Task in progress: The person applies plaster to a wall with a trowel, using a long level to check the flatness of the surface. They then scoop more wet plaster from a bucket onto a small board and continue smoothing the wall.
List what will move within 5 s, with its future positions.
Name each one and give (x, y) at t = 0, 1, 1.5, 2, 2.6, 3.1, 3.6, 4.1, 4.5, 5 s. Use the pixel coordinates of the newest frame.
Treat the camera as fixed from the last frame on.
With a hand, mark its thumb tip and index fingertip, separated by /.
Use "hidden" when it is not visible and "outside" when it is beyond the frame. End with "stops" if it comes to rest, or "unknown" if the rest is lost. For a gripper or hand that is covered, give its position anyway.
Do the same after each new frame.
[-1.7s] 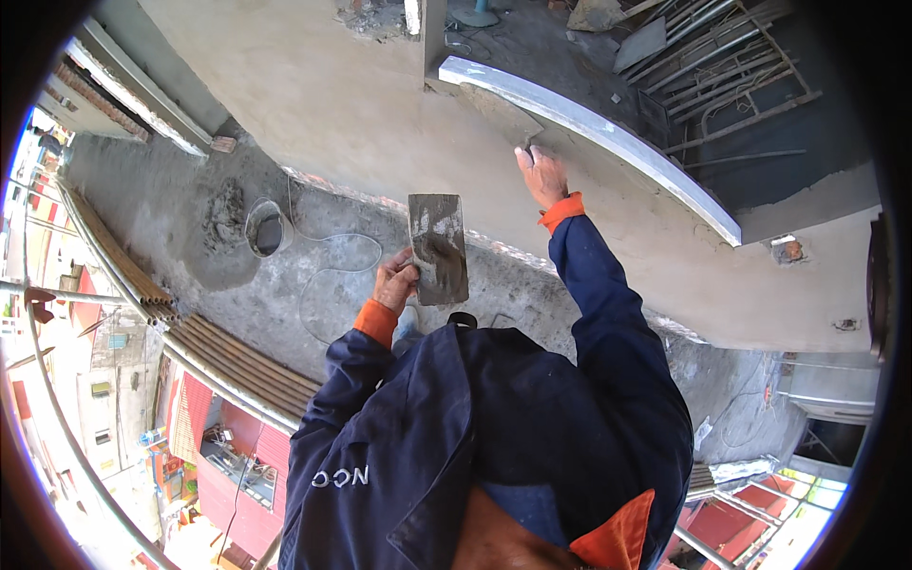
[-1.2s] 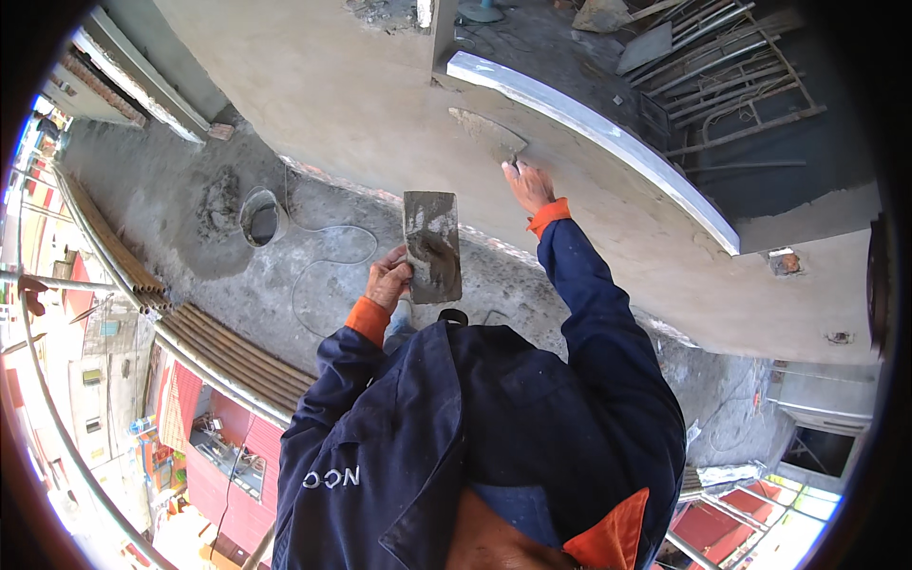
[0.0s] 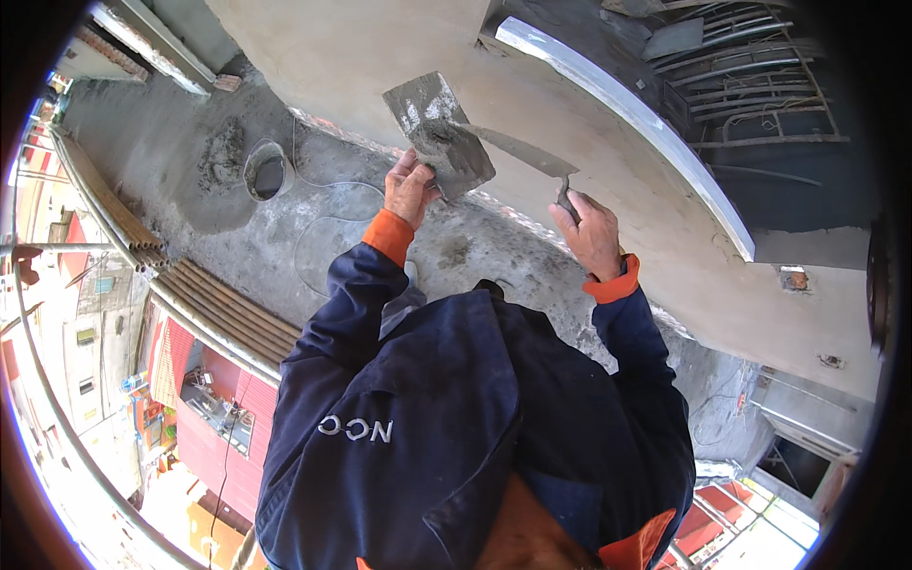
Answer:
pointed steel trowel with wooden handle: (530, 157) (523, 86) (517, 84) (522, 90) (576, 180) (552, 252) (387, 174) (225, 160) (183, 148) (187, 146)
small rectangular plaster board: (439, 135) (443, 165) (433, 171) (427, 180) (442, 184) (478, 203) (360, 203) (223, 191) (196, 191) (189, 175)
left hand: (429, 167)/(430, 143) (419, 187)/(429, 167) (411, 193)/(419, 170) (406, 202)/(414, 178) (426, 206)/(440, 191) (453, 232)/(469, 218) (338, 238)/(345, 218) (199, 230)/(206, 209) (175, 199)/(184, 198) (162, 183)/(168, 184)
right hand: (554, 209)/(567, 201) (533, 122)/(544, 130) (517, 115)/(528, 123) (528, 128)/(536, 134) (589, 216)/(576, 226) (582, 274)/(573, 293) (400, 225)/(403, 216) (233, 194)/(240, 186) (194, 171)/(205, 163) (192, 155)/(202, 148)

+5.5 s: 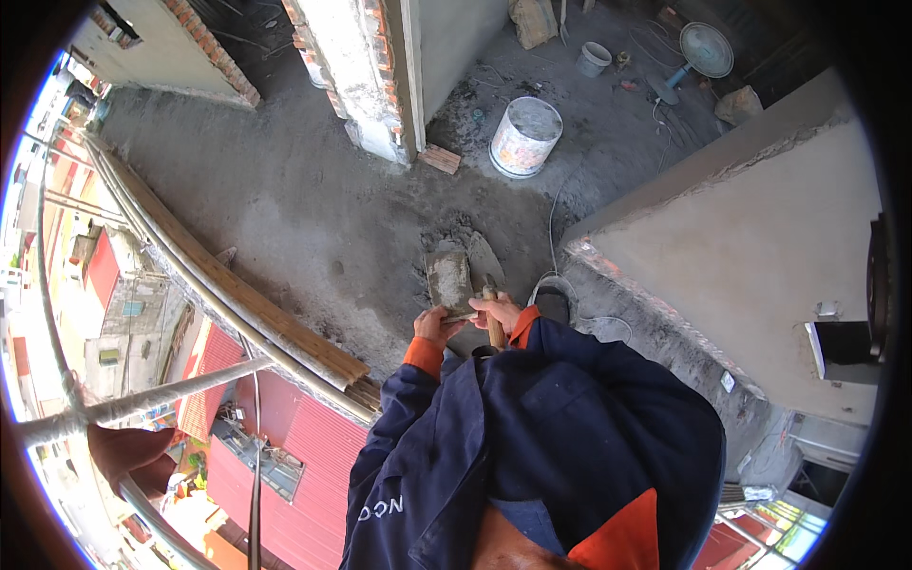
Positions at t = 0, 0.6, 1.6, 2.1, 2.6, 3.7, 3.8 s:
pointed steel trowel with wooden handle: (486, 268) (471, 230) (404, 334) (433, 387) hidden (646, 469) (648, 467)
small rectangular plaster board: (450, 281) (462, 220) (446, 247) stops
left hand: (443, 307)/(448, 303) (293, 263)/(300, 273) (281, 143)/(283, 146) (358, 211)/(346, 218) (443, 242)/(444, 222) (693, 346)/(687, 331) (691, 347)/(685, 333)
right hand: (471, 299)/(476, 305) (467, 212)/(469, 220) (372, 342)/(380, 357) (410, 387)/(397, 397) (523, 359)/(510, 367) (634, 467)/(631, 472) (635, 465)/(632, 470)

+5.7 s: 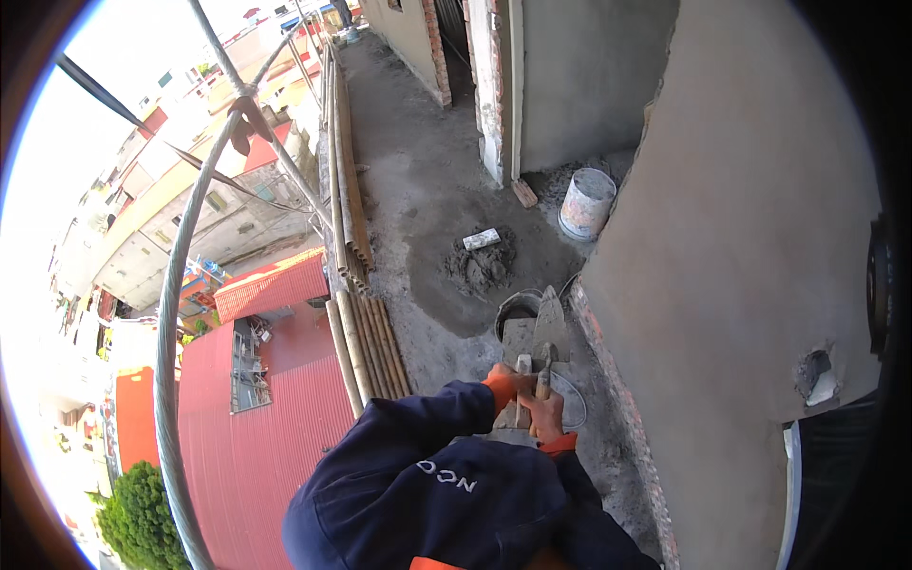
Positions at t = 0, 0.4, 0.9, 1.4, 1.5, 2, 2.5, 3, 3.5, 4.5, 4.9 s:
pointed steel trowel with wooden handle: (550, 336) (499, 206) (428, 175) (383, 106) (362, 105) (345, 82) (374, 52) (353, 48) (347, 52) (341, 32) (342, 30)
large rectangular float with handle: (519, 368) (431, 242) (410, 218) (372, 142) (367, 134) (341, 121) (344, 85) (340, 70) (335, 74) (320, 57) (336, 46)
left hand: (536, 382)/(520, 391) (430, 247)/(426, 247) (397, 199)/(395, 197) (360, 132)/(359, 128) (358, 123)/(358, 120) (342, 103)/(343, 102) (339, 72)/(336, 74) (337, 56)/(334, 58) (331, 59)/(329, 62) (328, 49)/(329, 49) (335, 41)/(338, 41)
right hand: (521, 397)/(526, 394) (495, 259)/(510, 262) (441, 203)/(454, 201) (392, 119)/(400, 114) (381, 115)/(387, 109) (358, 84)/(362, 85) (378, 55)/(384, 59) (360, 49)/(363, 50) (355, 52)/(359, 53) (347, 30)/(349, 35) (347, 32)/(347, 29)

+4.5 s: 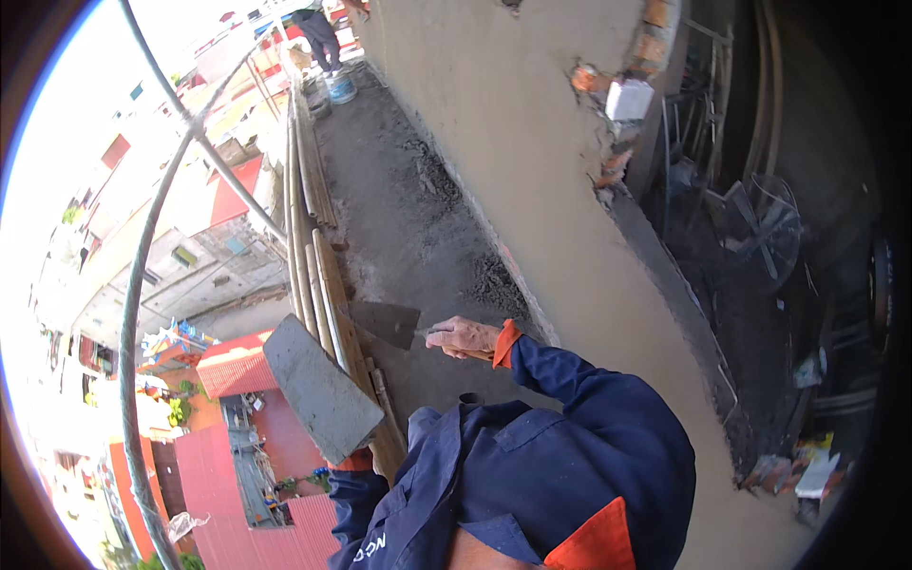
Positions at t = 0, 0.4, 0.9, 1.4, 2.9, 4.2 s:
pointed steel trowel with wooden handle: (390, 323) (365, 211) (377, 140) (409, 142) (347, 87) (329, 99)
large rectangular float with handle: (322, 388) (341, 247) (351, 156) (295, 171) (316, 109) (316, 126)
left hand: (360, 415)/(360, 403) (348, 264)/(356, 260) (329, 166)/(338, 169) (290, 165)/(296, 176) (314, 109)/(309, 113) (314, 109)/(316, 112)
right hand: (430, 339)/(435, 345) (391, 235)/(386, 218) (392, 155)/(396, 149) (418, 148)/(423, 148) (349, 84)/(355, 86) (338, 96)/(339, 96)

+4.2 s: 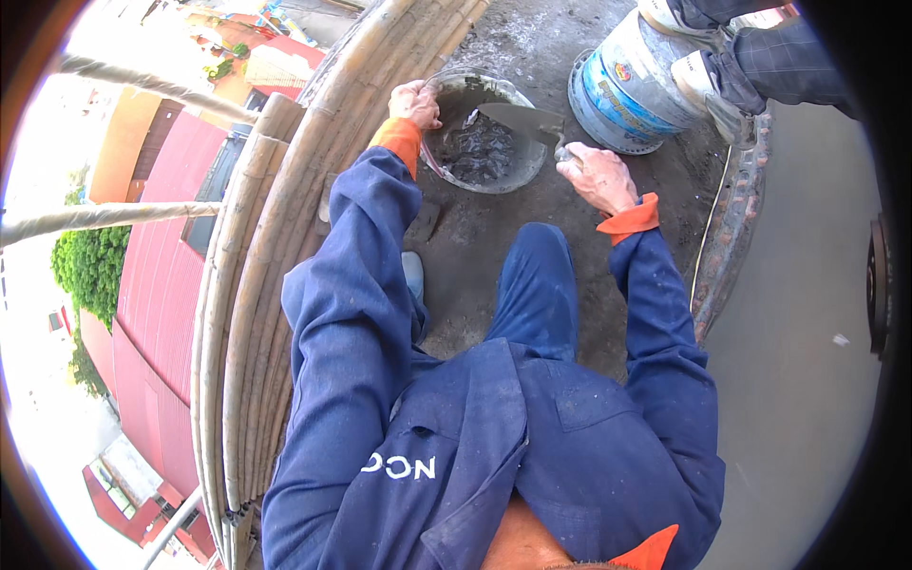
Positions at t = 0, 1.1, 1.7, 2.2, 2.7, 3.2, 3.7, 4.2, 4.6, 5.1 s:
pointed steel trowel with wooden handle: (527, 124) (504, 160) (501, 165) (506, 161) (593, 207) (531, 167) (573, 197) (568, 190) (525, 161) (545, 158)
small plaster bucket with wire handle: (480, 134) (504, 159) (494, 155) (507, 158) (507, 158) (519, 165) (516, 161) (514, 168) (523, 170) (504, 171)
left hand: (439, 82)/(438, 96) (478, 186)/(446, 157) (469, 188)/(444, 168) (485, 197)/(451, 165) (479, 171)/(455, 154) (507, 190)/(480, 163) (494, 172)/(473, 150) (481, 184)/(478, 158) (485, 188)/(488, 178) (452, 182)/(463, 153)
right hand: (567, 165)/(573, 157) (518, 177)/(521, 189) (518, 182)/(518, 195) (520, 177)/(519, 188) (604, 245)/(597, 250) (545, 184)/(538, 199) (596, 247)/(584, 247) (557, 215)/(563, 218) (549, 194)/(548, 183) (553, 196)/(554, 192)

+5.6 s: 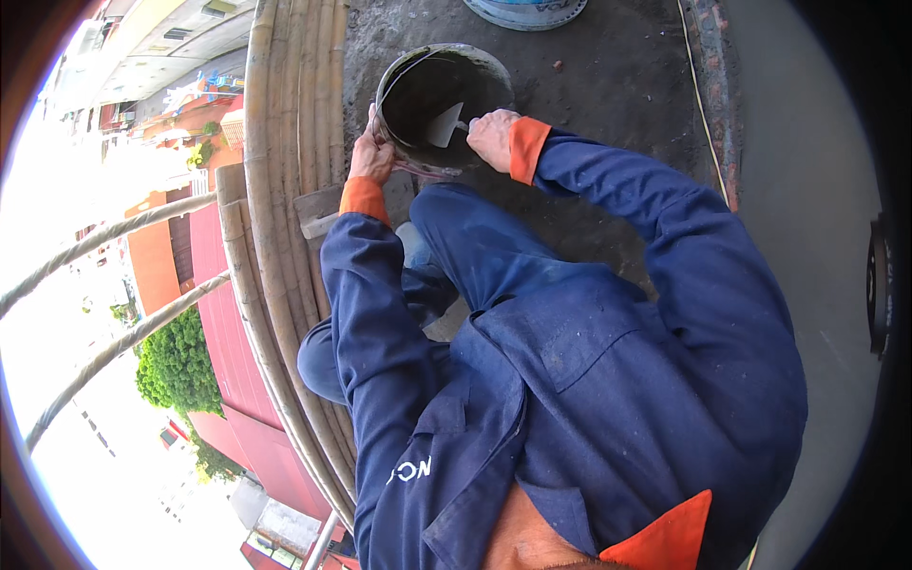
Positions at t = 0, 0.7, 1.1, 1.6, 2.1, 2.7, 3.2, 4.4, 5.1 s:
pointed steel trowel with wooden handle: (447, 125) (443, 112) (483, 86) (481, 104) (475, 84) (469, 74) (478, 78) (491, 122) (494, 145)
small plaster bucket with wire handle: (445, 110) (454, 105) (452, 101) (450, 104) (444, 110) (454, 114) (454, 109) (458, 112) (466, 121)
left hand: (389, 142)/(382, 107) (398, 138)/(390, 97) (414, 139)/(400, 97) (410, 141)/(404, 99) (394, 144)/(380, 108) (395, 146)/(390, 104) (401, 142)/(387, 102) (411, 146)/(401, 106) (443, 160)/(424, 122)
right hand: (489, 143)/(487, 136) (482, 137)/(482, 133) (490, 109)/(497, 105) (487, 119)/(491, 105) (492, 102)/(494, 92) (501, 95)/(497, 88) (512, 100)/(507, 93) (527, 132)/(525, 126) (498, 163)/(500, 154)

